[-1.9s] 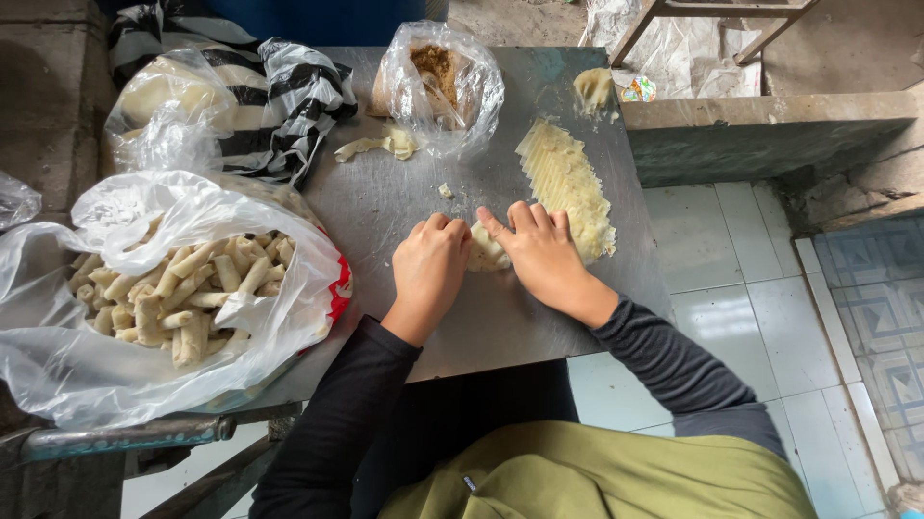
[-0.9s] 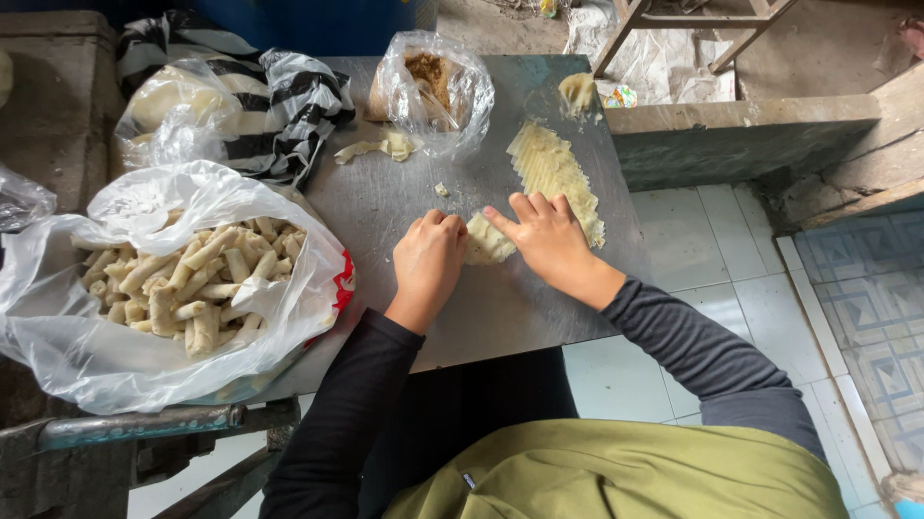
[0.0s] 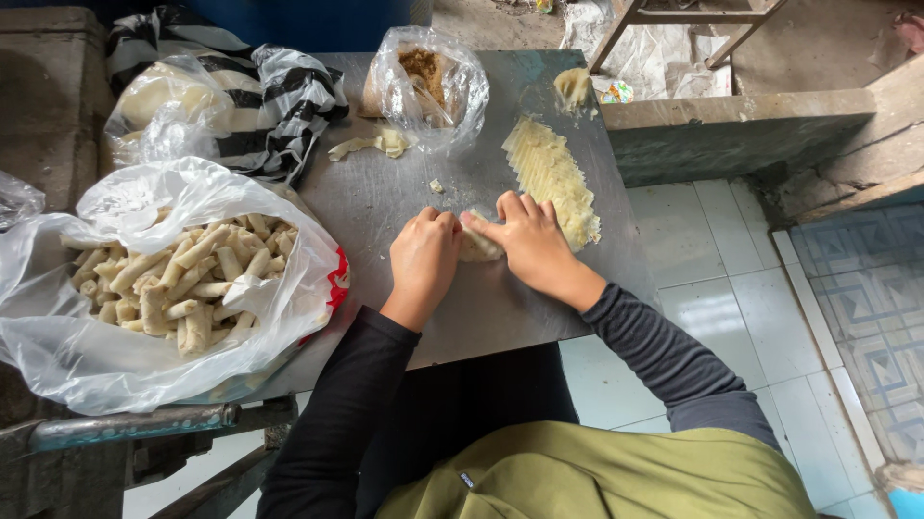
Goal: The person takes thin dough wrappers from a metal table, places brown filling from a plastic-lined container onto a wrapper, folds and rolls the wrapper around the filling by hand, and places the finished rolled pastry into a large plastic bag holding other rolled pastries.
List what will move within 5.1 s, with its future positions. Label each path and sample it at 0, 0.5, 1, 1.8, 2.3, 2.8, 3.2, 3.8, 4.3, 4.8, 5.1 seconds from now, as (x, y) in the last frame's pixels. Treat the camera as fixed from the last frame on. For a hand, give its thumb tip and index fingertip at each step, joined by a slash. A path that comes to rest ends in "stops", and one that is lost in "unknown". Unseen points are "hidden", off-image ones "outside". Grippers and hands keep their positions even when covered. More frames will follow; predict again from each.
small white plastic spoon: (429, 99) (429, 99) (429, 99) (429, 93) (438, 90) (450, 91) (476, 99) (498, 229) (486, 249) (507, 239) (473, 96)
left hand: (457, 231)/(453, 235) (455, 229)/(453, 232) (457, 231)/(452, 235) (490, 275)/(482, 260) (485, 266)/(486, 258) (496, 268)/(479, 258) (475, 250)/(468, 246) (449, 248)/(434, 237) (449, 243)/(441, 231) (443, 251)/(453, 230) (453, 250)/(456, 230)
right hand: (507, 237)/(467, 221) (519, 249)/(480, 225) (541, 250)/(516, 245) (454, 112)/(447, 100) (448, 76)/(445, 81) (473, 78)/(462, 82) (522, 94)/(510, 96) (533, 221)/(521, 222) (515, 260)/(506, 252) (543, 250)/(536, 240) (502, 109)/(491, 91)

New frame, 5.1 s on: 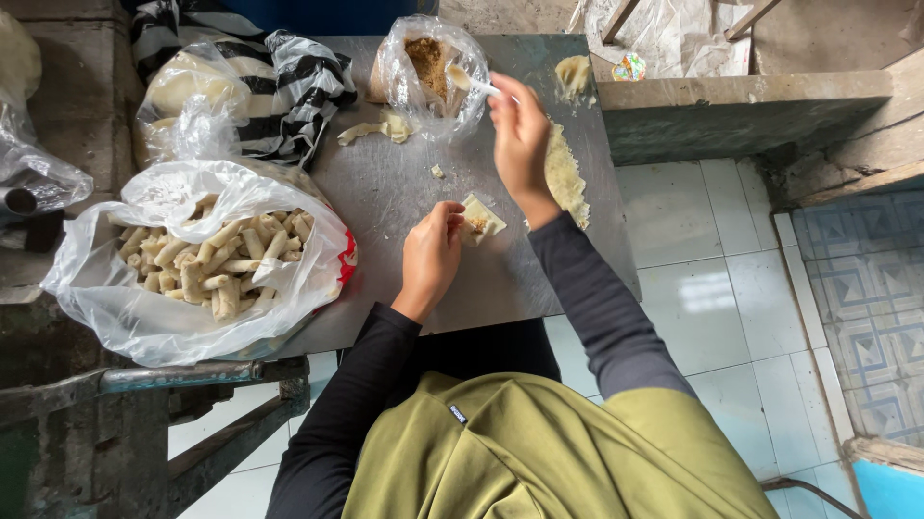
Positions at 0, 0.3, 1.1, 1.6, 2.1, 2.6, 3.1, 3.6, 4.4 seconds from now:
small white plastic spoon: (475, 84) (436, 91) stops
thin dough wrapper: (479, 221) (480, 223) (477, 220) (473, 216) (473, 214) (473, 223) (471, 207) (471, 207) (472, 198)
left hand: (453, 228)/(456, 210) (460, 228)/(458, 211) (478, 239)/(462, 216) (471, 234)/(466, 220) (462, 237)/(465, 229) (468, 219)/(461, 210) (463, 213)/(461, 218) (466, 220)/(467, 218) (463, 199)/(456, 195)
right hand: (503, 96)/(493, 77) (495, 142)/(497, 112) (498, 232)/(505, 228) (484, 235)/(488, 218) (477, 246)/(473, 225) (477, 214)/(481, 208) (479, 214)/(480, 212) (480, 216)/(480, 212) (478, 195)/(487, 193)

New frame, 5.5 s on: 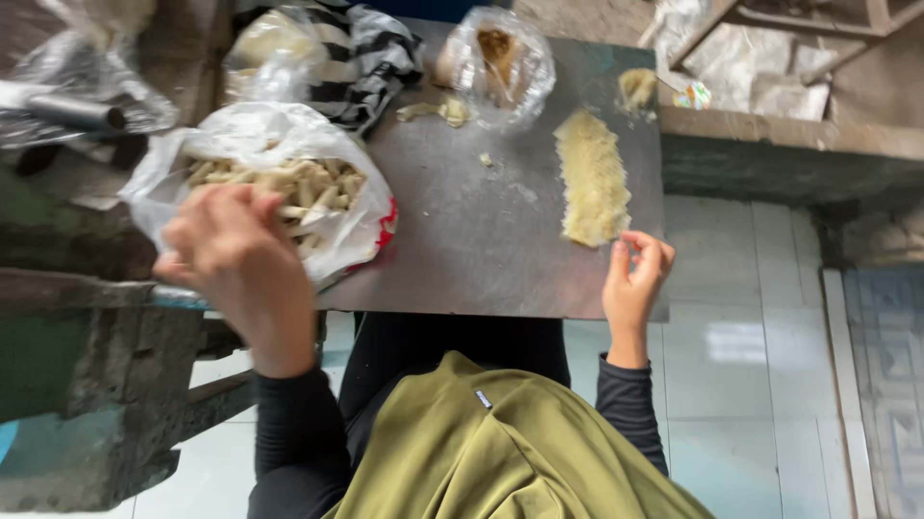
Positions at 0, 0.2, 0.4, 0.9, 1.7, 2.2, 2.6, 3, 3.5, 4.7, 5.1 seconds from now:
small white plastic spoon: (500, 84) (500, 84) (500, 84) (500, 84) (505, 87) (505, 63) (511, 52) (500, 57) (524, 74) (516, 220) (533, 223)
thin dough wrapper: hidden (581, 236) (587, 229) (615, 211) (522, 212) (517, 215) (514, 216) (513, 214) (513, 216) (506, 215) (505, 214)
left hand: (272, 199)/(261, 204) (241, 196)/(228, 187) (398, 196)/(381, 183) (574, 259)/(582, 236) (500, 218)/(497, 201) (489, 215)/(491, 206) (489, 219)/(490, 207) (488, 214)/(488, 205) (493, 216)/(489, 205) (474, 209)/(475, 198) (476, 209)/(477, 197)
right hand: (617, 242)/(624, 235) (586, 257)/(597, 243) (574, 241)/(580, 237) (649, 195)/(648, 193) (525, 110)/(536, 97) (509, 68)/(503, 59) (526, 50)/(524, 46) (506, 56)/(503, 54) (553, 63)/(539, 68) (546, 245)/(539, 237) (561, 252)/(556, 240)

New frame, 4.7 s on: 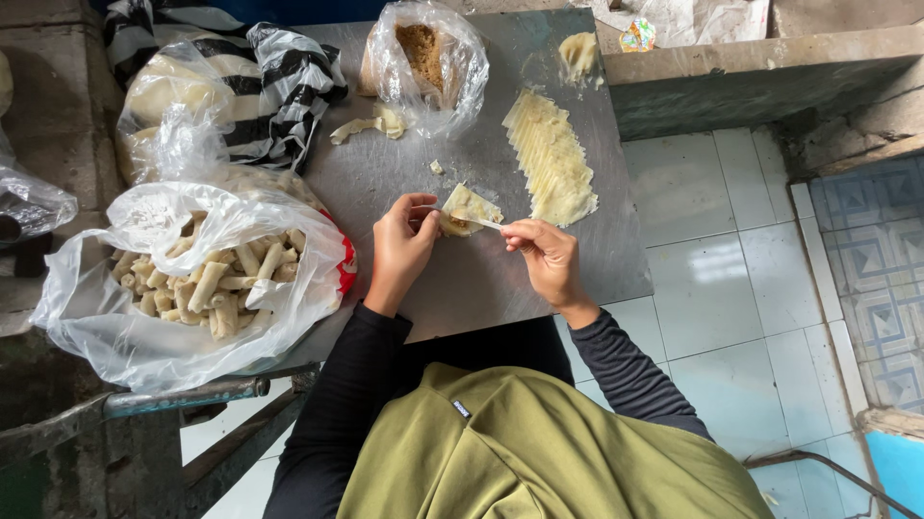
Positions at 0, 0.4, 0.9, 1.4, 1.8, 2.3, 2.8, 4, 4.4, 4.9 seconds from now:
small white plastic spoon: (478, 221) (496, 220) (432, 86) stops
thin dough wrapper: (468, 211) (467, 210) (472, 209) (473, 206) (468, 204) (464, 201) (461, 200) (458, 199) (458, 209) (457, 193)
left hand: (434, 212)/(432, 199) (436, 211)/(435, 197) (441, 219)/(446, 197) (467, 222)/(463, 210) (472, 230)/(467, 213) (466, 235)/(464, 216) (458, 223)/(453, 222) (451, 223)/(446, 217) (454, 203)/(448, 198) (443, 201)/(441, 199)
right hand: (515, 236)/(506, 230) (530, 240)/(523, 231) (465, 94)/(471, 50) (497, 214)/(505, 204) (486, 209)/(491, 204) (479, 220)/(472, 200) (473, 220)/(468, 203) (463, 212)/(456, 206) (465, 199)/(468, 194) (467, 200)/(468, 201)

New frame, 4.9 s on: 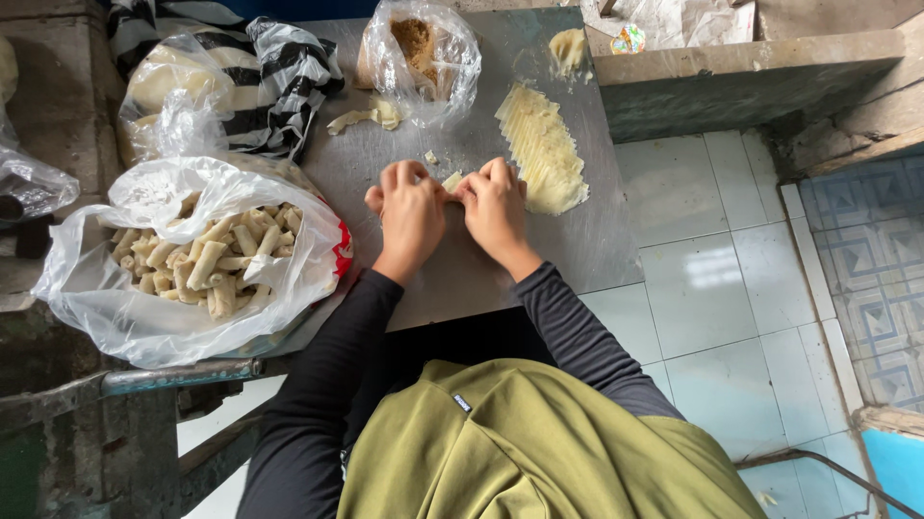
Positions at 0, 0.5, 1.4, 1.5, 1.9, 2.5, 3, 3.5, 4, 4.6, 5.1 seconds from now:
thin dough wrapper: (452, 187) (453, 187) (455, 177) (456, 175) (452, 164) (321, 254) hidden hidden hidden hidden hidden
thin dough wrapper: hidden hidden hidden hidden hidden hidden (545, 201) (537, 204) (567, 185) (501, 137) (475, 189)
left hand: (438, 195)/(436, 193) (442, 201)/(444, 196) (448, 176)/(440, 173) (441, 174)/(432, 167) (442, 134)/(435, 136) (324, 245)/(304, 236) (253, 217)/(243, 216) (522, 215)/(527, 203) (532, 208)/(531, 207) (429, 165)/(435, 165) (453, 200)/(440, 178)
right hand: (461, 194)/(463, 195) (459, 201)/(462, 193) (464, 175)/(468, 177) (464, 171)/(474, 173) (479, 128)/(483, 127) (577, 199)/(577, 197) (547, 223)/(554, 207) (541, 203)/(543, 200) (577, 180)/(577, 178) (499, 146)/(502, 145) (475, 104)/(489, 72)

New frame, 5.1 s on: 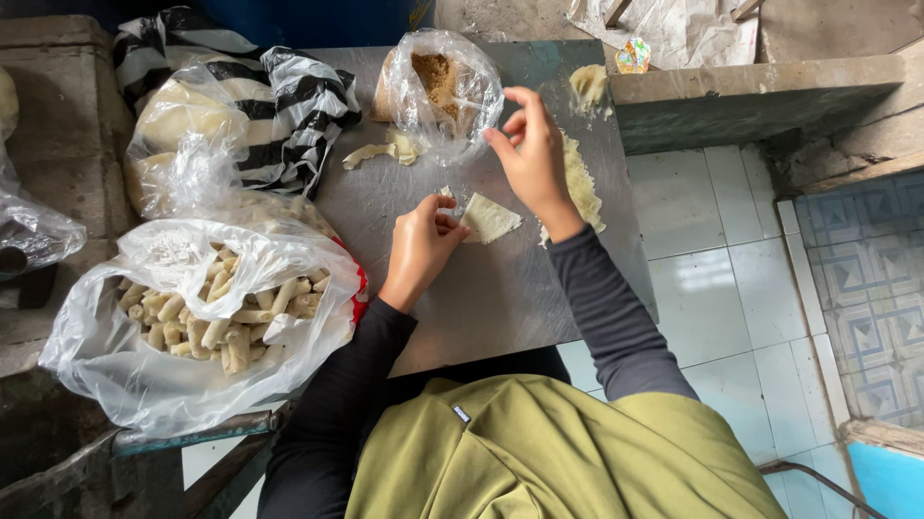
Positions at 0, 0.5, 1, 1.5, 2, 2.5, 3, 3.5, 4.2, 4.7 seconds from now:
small white plastic spoon: (445, 114) (457, 87) (464, 89) (468, 94) (496, 201) (494, 225) (494, 138) (445, 108) stops
left hand: (465, 229)/(452, 206) (461, 228)/(455, 205) (453, 219)/(450, 203) (451, 220)/(450, 203) (446, 222)/(444, 204) (447, 218)/(445, 201) (450, 223)/(452, 205) (469, 234)/(465, 225) (466, 231)/(463, 231) (465, 203)/(463, 200)
right hand: (491, 134)/(507, 103) (470, 72)/(469, 71) (490, 79)/(479, 81) (499, 79)/(486, 80) (539, 192)/(527, 191) (526, 230)/(520, 226) (540, 147)/(525, 136) (507, 216)/(515, 204) (480, 242)/(477, 224) (476, 201)/(473, 194)

